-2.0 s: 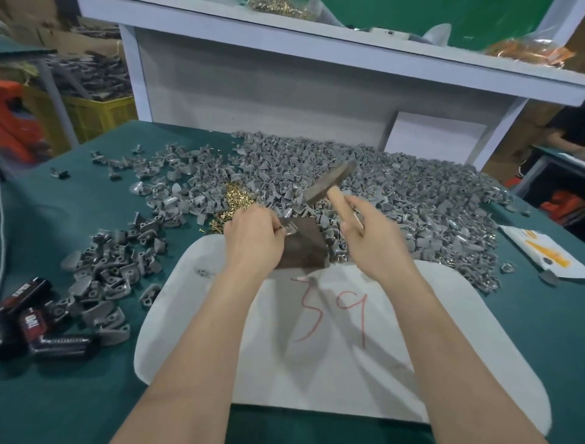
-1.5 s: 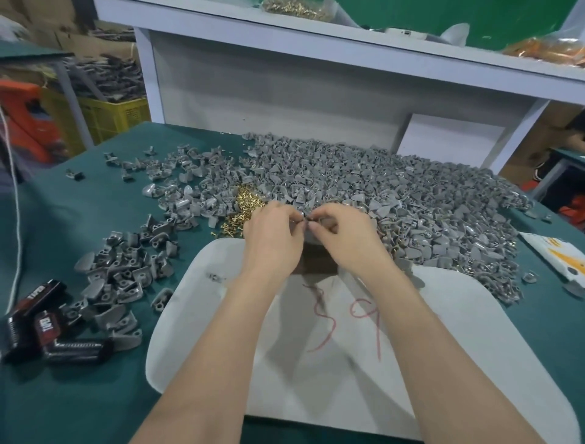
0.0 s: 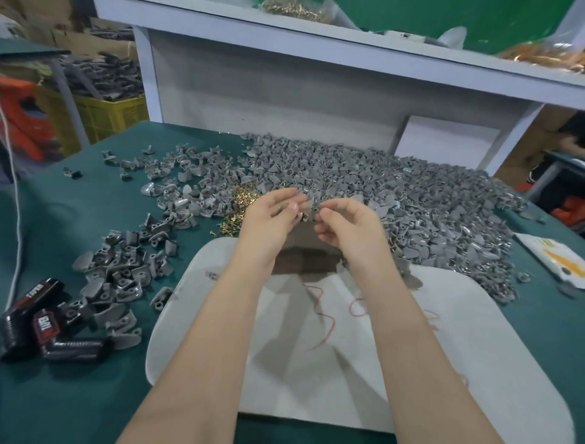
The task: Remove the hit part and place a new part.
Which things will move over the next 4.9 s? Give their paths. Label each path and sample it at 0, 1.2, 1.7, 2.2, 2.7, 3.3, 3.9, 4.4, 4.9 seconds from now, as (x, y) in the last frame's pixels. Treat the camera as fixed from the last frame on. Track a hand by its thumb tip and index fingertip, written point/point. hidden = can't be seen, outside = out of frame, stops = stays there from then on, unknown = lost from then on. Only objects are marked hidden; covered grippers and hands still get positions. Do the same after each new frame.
small grey metal part: (308, 209) (217, 162) (221, 165) (264, 181) (304, 235) (300, 234) (305, 233) (299, 233) (299, 232)
left hand: (293, 205)/(300, 191) (211, 167)/(215, 156) (214, 170)/(217, 160) (254, 180)/(256, 175) (296, 227)/(298, 228) stops
right hand: (321, 212)/(317, 207) (228, 208)/(223, 216) unknown

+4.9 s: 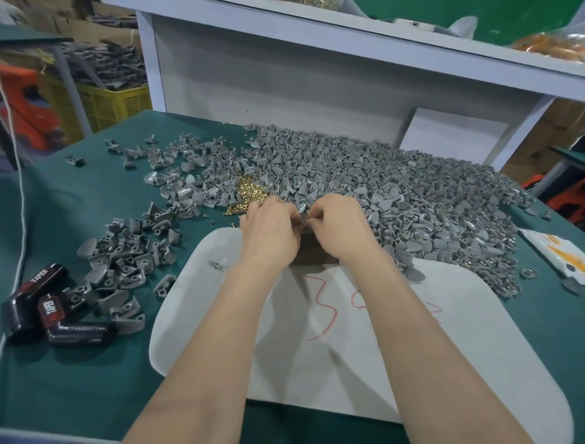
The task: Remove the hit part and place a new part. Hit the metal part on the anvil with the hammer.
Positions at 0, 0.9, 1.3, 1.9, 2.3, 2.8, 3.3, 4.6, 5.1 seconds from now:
hammer with wooden handle: (395, 287) (395, 287) (395, 287) (395, 287) (395, 287) (395, 287) (395, 287) (391, 216) (380, 242)
right hand: (308, 216)/(305, 222) (309, 222)/(306, 220) (308, 222)/(307, 224) (310, 222)/(306, 220) (311, 222)/(307, 221) (311, 219)/(309, 223) (315, 215)/(309, 216) (372, 215)/(367, 168) (358, 239)/(347, 199)

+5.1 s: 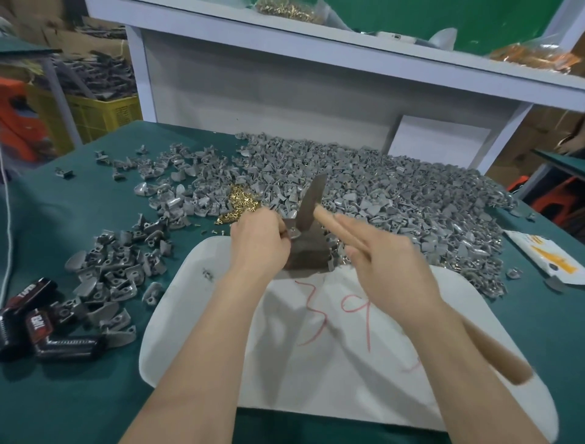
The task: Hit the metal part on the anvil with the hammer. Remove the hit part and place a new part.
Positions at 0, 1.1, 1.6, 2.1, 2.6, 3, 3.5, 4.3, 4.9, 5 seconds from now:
hammer with wooden handle: (367, 247) (361, 275) stops
small grey metal part: (292, 233) (354, 180) hidden hidden hidden hidden hidden hidden hidden hidden
small grey metal part: hidden hidden hidden hidden (292, 204) (192, 167) (211, 170) (197, 169) (244, 177) (272, 189)
left hand: (282, 231)/(287, 234) (284, 202)/(284, 191) (248, 147)/(250, 129) (249, 170)/(249, 152) (288, 202)/(288, 202) (189, 173)/(189, 173) (205, 171)/(206, 172) (194, 174)/(195, 176) (235, 176)/(237, 176) (265, 186)/(265, 188)
right hand: (347, 244)/(335, 206) (337, 180)/(348, 161) unknown

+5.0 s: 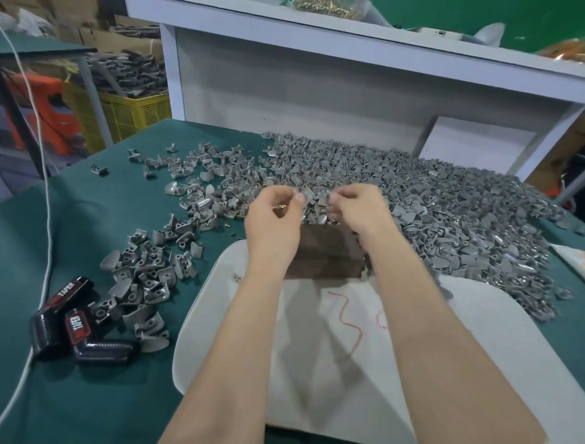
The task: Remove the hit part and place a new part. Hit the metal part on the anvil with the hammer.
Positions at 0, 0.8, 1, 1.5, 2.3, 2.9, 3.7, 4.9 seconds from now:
hammer with wooden handle: (420, 300) (420, 300) (420, 300) (420, 300) (420, 300) (420, 300) (420, 300) (411, 272)
small grey metal part: (307, 195) (340, 222) (336, 219) (322, 237) (324, 237) (323, 239) (321, 236) (324, 240)
left hand: (300, 192)/(300, 193) (337, 221)/(347, 224) (327, 213)/(335, 210) (315, 233)/(321, 233) (318, 232)/(320, 233) stops
right hand: (332, 196)/(325, 198) (341, 226)/(340, 219) (344, 223)/(344, 221) (328, 232)/(326, 232) (331, 229)/(329, 231) (330, 231)/(327, 234) (328, 229)/(326, 232) (377, 249)/(367, 208)

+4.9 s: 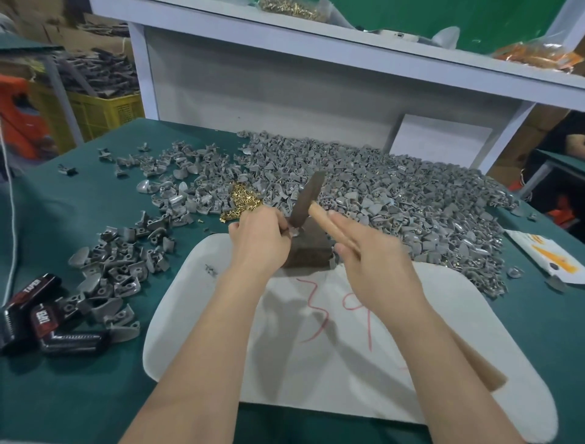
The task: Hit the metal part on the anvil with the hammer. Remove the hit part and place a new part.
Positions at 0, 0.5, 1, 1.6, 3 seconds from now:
hammer with wooden handle: (358, 249) (367, 226) (350, 251) (345, 233) (384, 287)
small grey metal part: (294, 232) (296, 229) (293, 231) (296, 220) hidden
left hand: (285, 227)/(290, 229) (282, 224)/(285, 233) (283, 225)/(287, 227) (285, 212)/(290, 215) (204, 178)/(184, 157)
right hand: (341, 236)/(329, 197) (357, 220)/(345, 175) (334, 247)/(317, 204) (343, 225)/(348, 217) (207, 189)/(205, 193)

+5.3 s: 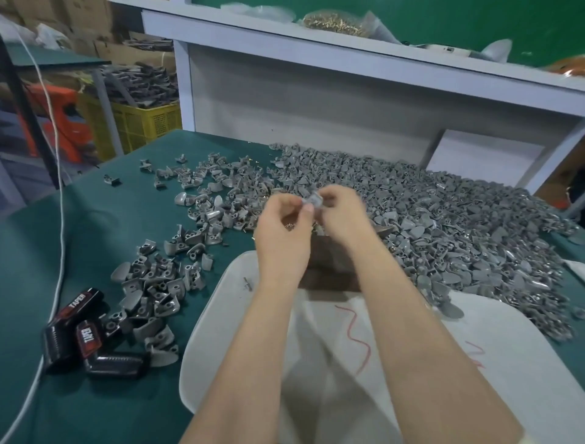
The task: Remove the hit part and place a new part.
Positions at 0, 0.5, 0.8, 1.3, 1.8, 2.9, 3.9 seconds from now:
small grey metal part: (314, 200) (338, 254) (335, 252) stops
left hand: (308, 203)/(306, 202) (331, 244)/(329, 243) (329, 244)/(330, 244) (326, 244)/(329, 243) (321, 245)/(329, 246) (328, 244)/(329, 245) (330, 245)/(328, 247)
right hand: (313, 207)/(309, 206) (355, 245)/(353, 242) (341, 245)/(338, 245) (341, 243)/(336, 246) (343, 241)/(337, 238) (346, 245)/(336, 239) (341, 246)/(337, 247)

